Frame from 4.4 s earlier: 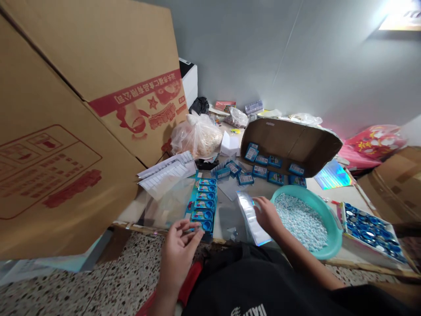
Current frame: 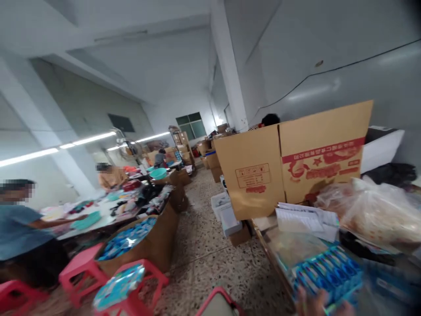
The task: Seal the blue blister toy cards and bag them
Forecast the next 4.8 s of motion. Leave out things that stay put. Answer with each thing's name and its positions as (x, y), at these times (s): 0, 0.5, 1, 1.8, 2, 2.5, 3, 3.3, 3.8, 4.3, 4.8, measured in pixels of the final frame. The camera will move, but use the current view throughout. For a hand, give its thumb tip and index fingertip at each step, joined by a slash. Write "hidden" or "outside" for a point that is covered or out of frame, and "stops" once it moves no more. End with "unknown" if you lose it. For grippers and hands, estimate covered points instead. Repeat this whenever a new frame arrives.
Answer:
holographic sticker sheet: hidden hidden outside outside (343, 280) (348, 247) (353, 271) (376, 277) outside (393, 300) (393, 300)
small silver sticker strip: hidden hidden hidden hidden hidden hidden hidden (362, 281) (336, 252) (337, 258) (336, 260)

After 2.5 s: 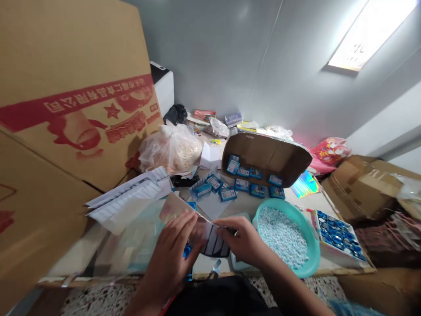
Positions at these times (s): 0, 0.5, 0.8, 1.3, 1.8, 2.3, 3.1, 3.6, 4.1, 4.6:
holographic sticker sheet: (199, 228) (214, 252) (217, 226) (228, 233) (236, 243) (236, 243) (236, 243) (236, 243) (226, 241) (230, 234)
small silver sticker strip: hidden hidden (219, 248) (190, 236) (195, 243) (194, 243) (187, 250) (187, 253) stops
left hand: (200, 241)/(200, 219) (206, 257)/(219, 246) (207, 259)/(212, 255) (179, 248)/(173, 247) (192, 253)/(188, 251) (184, 246)/(181, 229) (182, 245)/(181, 245) (180, 248)/(174, 250) (151, 256)/(151, 257) (179, 254)/(178, 246)
right hand: (217, 232)/(209, 232) (233, 248)/(221, 251) (248, 228)/(240, 225) (225, 242)/(223, 228) (199, 236)/(199, 241) (197, 251)/(201, 251) (190, 256)/(193, 248) (190, 258)/(200, 245) (223, 235)/(225, 228) (236, 244)/(234, 238)

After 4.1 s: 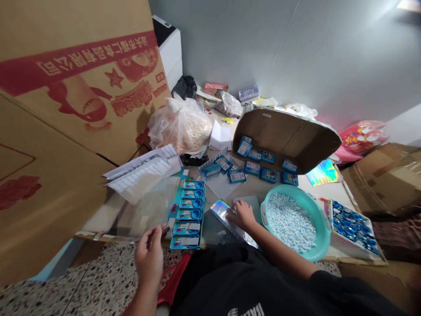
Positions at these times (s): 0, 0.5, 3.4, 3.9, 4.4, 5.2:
holographic sticker sheet: (232, 221) (235, 216) hidden hidden outside (239, 203)
left hand: (159, 226)/(160, 226) (185, 229)/(184, 222) unknown
right hand: (228, 214)/(231, 208) (241, 225)/(239, 218) unknown

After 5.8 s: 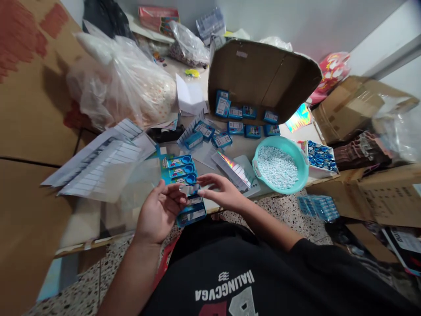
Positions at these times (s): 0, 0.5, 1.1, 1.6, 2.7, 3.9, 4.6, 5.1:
holographic sticker sheet: (232, 170) (232, 170) (232, 170) (232, 170) (232, 170) (236, 192) (223, 212) (224, 213)
small silver sticker strip: (189, 190) (189, 199) (202, 189) (198, 185) (191, 189) hidden hidden hidden
left hand: (166, 176)/(181, 187) (188, 190)/(198, 195) (202, 196)/(200, 191) (194, 191)/(193, 187) (188, 189)/(173, 188) (235, 204)/(235, 187) (209, 218)/(218, 203) (215, 217)/(214, 210)
right hand: (198, 193)/(196, 181) (200, 198)/(193, 199) (204, 181)/(210, 174) (207, 178)/(214, 170) (195, 188)/(203, 189) (232, 196)/(226, 192) (226, 207)/(232, 210) (233, 207)/(238, 211)

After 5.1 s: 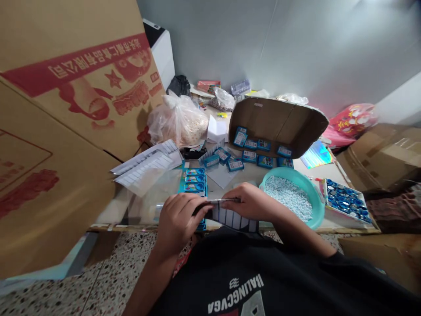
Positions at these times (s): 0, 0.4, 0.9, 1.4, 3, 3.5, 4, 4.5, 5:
holographic sticker sheet: (216, 212) (214, 205) (222, 196) (227, 197) (154, 220) (148, 220) (189, 202) (231, 185) hidden
small silver sticker strip: hidden hidden hidden hidden hidden hidden hidden (193, 193) (189, 207)
left hand: (206, 207)/(207, 200) (210, 205)/(214, 204) (214, 196)/(221, 189) (217, 195)/(225, 187) (201, 214)/(203, 197) (195, 215)/(200, 199) (210, 209)/(206, 199) (191, 192)/(192, 193) (174, 202)/(179, 204)
right hand: (222, 204)/(227, 211) (226, 201)/(222, 205) (227, 190)/(227, 199) (230, 191)/(230, 200) unknown

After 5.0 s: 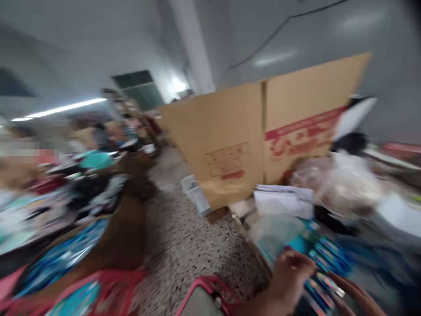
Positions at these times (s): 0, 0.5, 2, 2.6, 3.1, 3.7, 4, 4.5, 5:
holographic sticker sheet: hidden hidden (408, 308) (408, 308) (408, 308) (408, 308) (408, 308) outside hidden
small silver sticker strip: (326, 283) (308, 280) (338, 264) (344, 260) (333, 272) outside hidden hidden hidden
left hand: (315, 261)/(310, 264) (305, 286)/(294, 260) (334, 250)/(333, 249) (326, 243)/(326, 239) (332, 264)/(327, 262) (344, 310)/outside outside outside outside
right hand: (328, 292)/(320, 275) (308, 272)/(303, 272) (347, 270)/(344, 277) (366, 275)/(366, 276) (342, 281)/(342, 275) outside outside outside outside

